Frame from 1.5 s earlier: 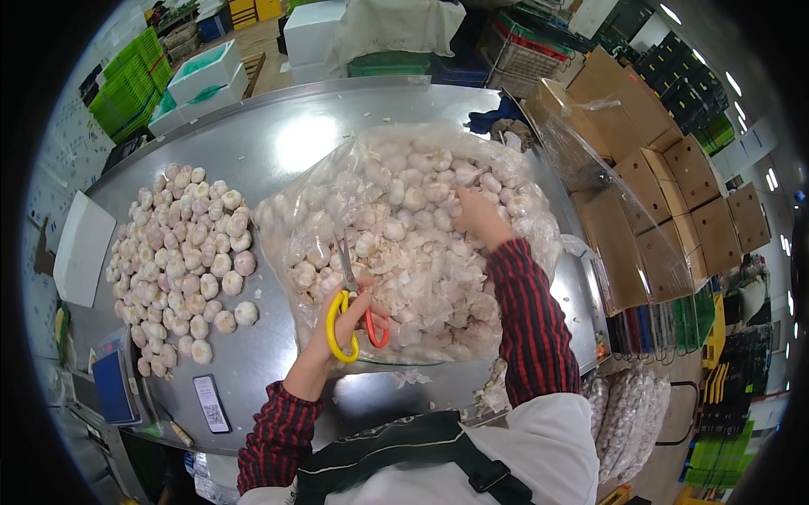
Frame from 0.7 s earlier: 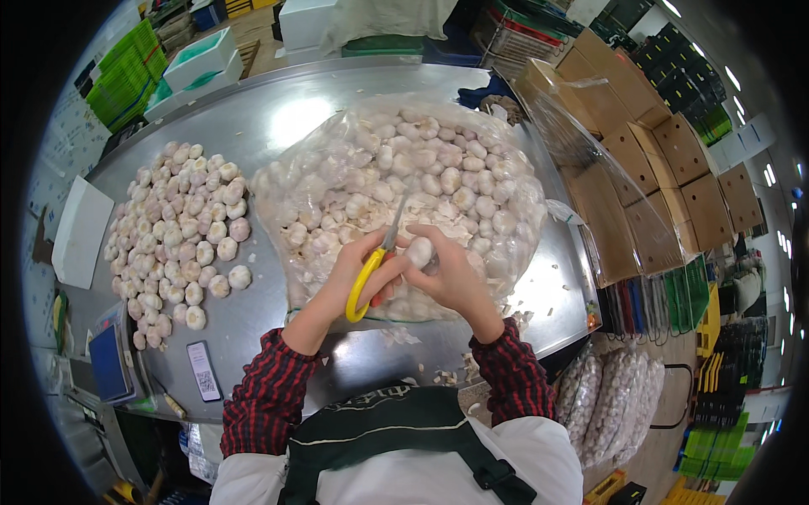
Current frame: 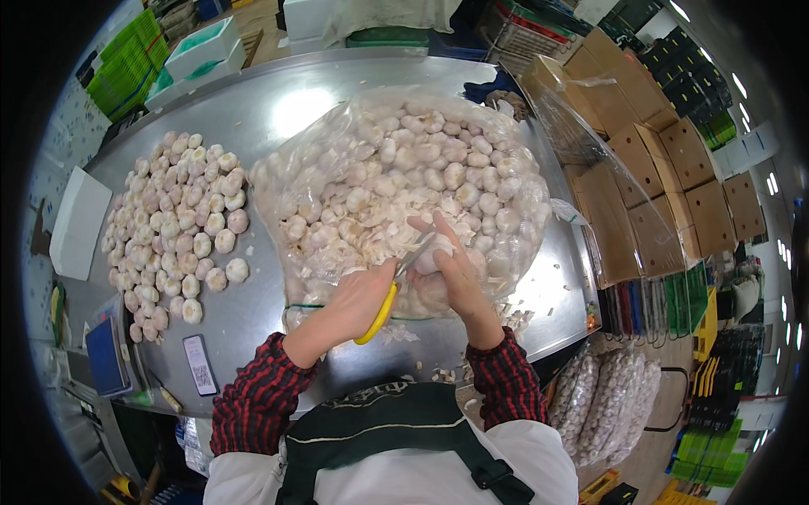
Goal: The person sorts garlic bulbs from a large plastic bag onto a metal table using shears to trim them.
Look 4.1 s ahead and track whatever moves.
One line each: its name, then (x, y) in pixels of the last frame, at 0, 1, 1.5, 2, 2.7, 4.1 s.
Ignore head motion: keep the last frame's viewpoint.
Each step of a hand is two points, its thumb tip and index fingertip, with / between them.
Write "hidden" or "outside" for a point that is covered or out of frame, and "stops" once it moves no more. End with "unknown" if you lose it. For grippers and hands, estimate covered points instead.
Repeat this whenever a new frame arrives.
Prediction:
shears with yellow and red handles: (394, 280) (157, 270) (205, 242) (374, 256) (361, 298) (330, 268)
garlic bulb: (434, 254) (160, 251) hidden hidden hidden hidden
garlic bulb: hidden hidden (359, 203) (412, 238) (403, 248) (382, 255)
left hand: (392, 293)/(394, 273) (143, 258)/(155, 247) (212, 234)/(220, 216) (390, 263)/(394, 230) (376, 297)/(376, 299) (333, 249)/(349, 253)
right hand: (439, 251)/(434, 212) (367, 218)/(373, 208) (365, 216)/(365, 191) (392, 240)/(415, 206) (382, 257)/(421, 229) (370, 263)/(395, 231)

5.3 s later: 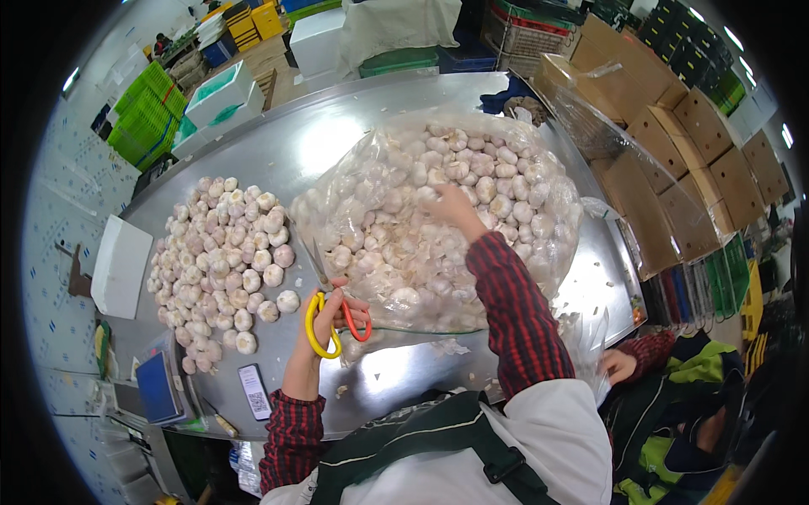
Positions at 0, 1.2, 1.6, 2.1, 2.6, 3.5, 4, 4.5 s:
shears with yellow and red handles: (327, 297) (433, 316) (330, 324) (209, 307) (368, 290) (297, 309) (351, 289) (402, 307)
garlic bulb: (427, 198) (475, 265) (335, 316) (214, 257) hidden hidden hidden hidden
garlic bulb: hidden hidden hidden hidden hidden hidden (400, 264) (443, 274)
left hand: (336, 289)/(344, 281) (446, 324)/(437, 325) (312, 301)/(352, 290) (195, 288)/(210, 281) (361, 302)/(364, 268) (304, 305)/(309, 295) (368, 289)/(370, 270) (396, 313)/(392, 302)
right hand: (429, 202)/(431, 194) (466, 278)/(482, 247) (337, 333)/(332, 292) (396, 203)/(399, 189) (397, 276)/(400, 245) (344, 226)/(350, 202) (397, 283)/(393, 258) (438, 289)/(440, 260)

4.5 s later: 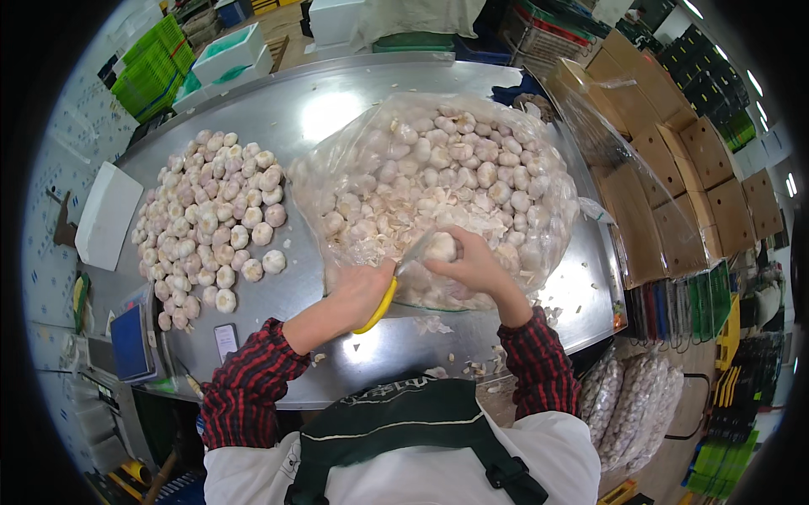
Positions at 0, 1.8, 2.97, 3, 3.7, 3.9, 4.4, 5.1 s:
shears with yellow and red handles: (393, 278) (382, 285) (351, 296) (346, 295) (380, 235) (363, 259) (396, 298) (235, 332)
garlic bulb: hidden hidden hidden hidden (412, 237) (438, 237) (421, 261) (208, 224)
garlic bulb: hidden hidden hidden hidden (437, 260) (440, 278) (441, 270) hidden
left hand: (386, 282)/(383, 271) (393, 291)/(395, 286) (359, 296)/(368, 280) (355, 296)/(363, 281) (405, 249)/(400, 226) (379, 265)/(377, 233) (407, 302)/(404, 310) (241, 322)/(239, 314)
right hand: (432, 263)/(437, 235) (423, 242)/(415, 227) (394, 178)/(393, 170) (392, 178)/(391, 170) (408, 261)/(421, 234) (435, 250)/(430, 220) (418, 268)/(425, 240) (207, 244)/(208, 225)

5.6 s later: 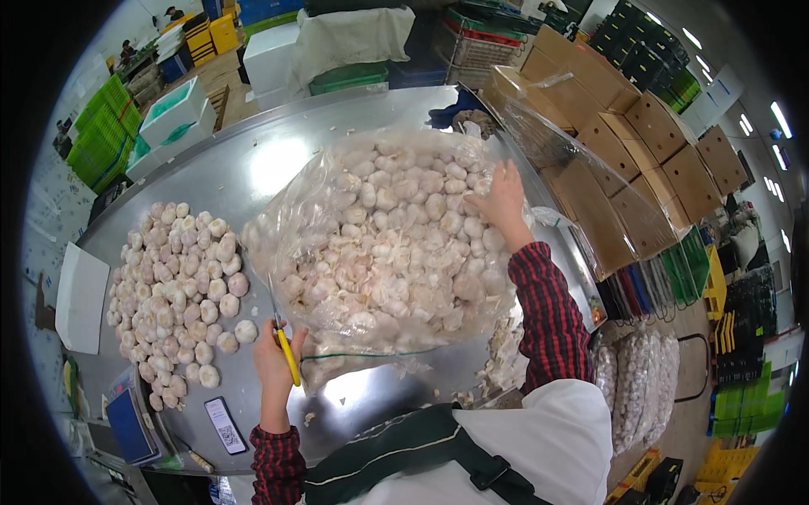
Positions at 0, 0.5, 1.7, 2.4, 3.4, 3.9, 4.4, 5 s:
shears with yellow and red handles: (281, 333) (300, 249) (325, 336) (393, 377) (376, 323) (391, 361) (313, 378) (247, 421)
large clear plastic bag of garlic: (386, 246) (388, 246) (400, 261) stops
garlic bulb: hidden hidden (396, 254) (422, 333) (421, 337) (435, 334) (386, 336) hidden
garlic bulb: hidden hidden hidden hidden (394, 318) (418, 323) (374, 291) (231, 340)
left hand: (302, 332)/(281, 328) (323, 259)/(288, 239) (342, 341)/(332, 318) (409, 381)/(405, 384) (405, 332)/(387, 305) (393, 367)/(388, 349) (318, 372)/(321, 354) (243, 412)/(247, 401)
right hand: (469, 196)/(500, 161) (426, 137)/(424, 139) (399, 261)/(391, 248) (434, 316)/(415, 326) (405, 341)/(406, 304) (409, 345)/(416, 307) (385, 303)/(355, 276) (228, 357)/(220, 335)

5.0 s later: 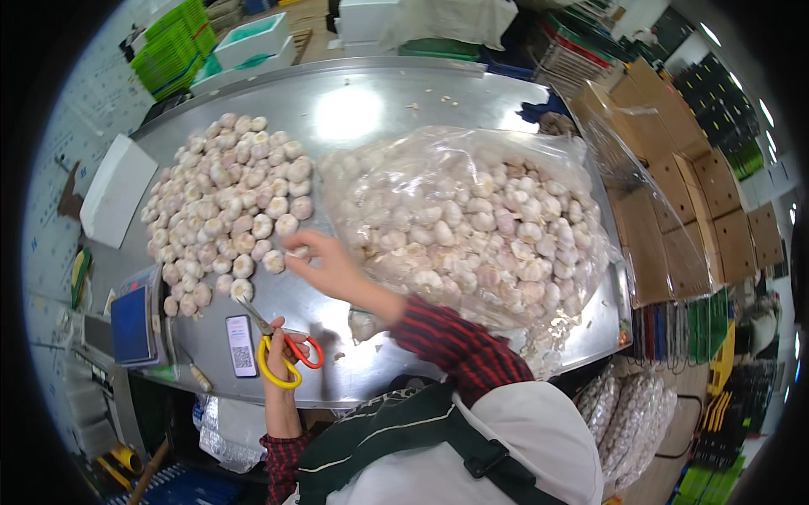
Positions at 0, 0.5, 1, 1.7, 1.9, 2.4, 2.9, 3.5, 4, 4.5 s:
shears with yellow and red handles: (274, 338) (386, 301) (493, 276) (481, 321) (462, 301) (462, 275) (478, 265) (500, 319) (501, 320) (492, 323)
garlic bulb: hidden (517, 226) (521, 282) (514, 282) (528, 252) hidden hidden hidden hidden hidden
garlic bulb: hidden hidden hidden hidden hidden (542, 218) (540, 265) (533, 278) (533, 286) (531, 286)
left hand: (275, 327)/(281, 319) (398, 301)/(398, 285) (504, 285)/(504, 270) (491, 327)/(481, 332) (473, 301)/(473, 312) (480, 270)/(480, 276) (490, 272)/(489, 251) (508, 324)/(500, 329) (509, 327)/(499, 332) (497, 325)/(490, 321)
right hand: (288, 264)/(287, 240) (514, 235)/(516, 210) (511, 296)/(536, 264) (503, 287)/(531, 261) (522, 258)/(544, 238) (537, 225)/(545, 207) (534, 276)/(547, 256) (522, 286)/(538, 265) (522, 288)/(531, 270) (529, 289)/(520, 288)

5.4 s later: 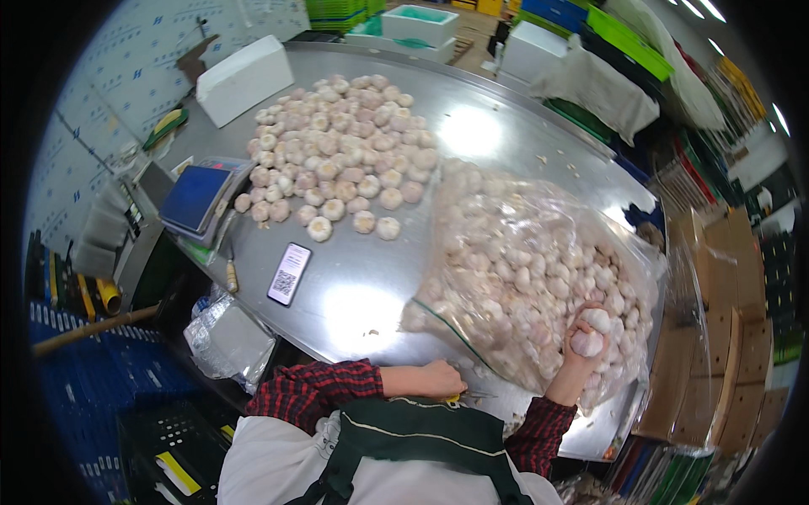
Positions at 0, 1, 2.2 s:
shears with yellow and red handles: (451, 398) (442, 351) (409, 369)
left hand: (449, 393)/(452, 387) (457, 373)/(460, 367) (305, 292)/(282, 284)
right hand: (606, 320)/(608, 309) (540, 236)/(563, 216) (318, 250)/(309, 242)

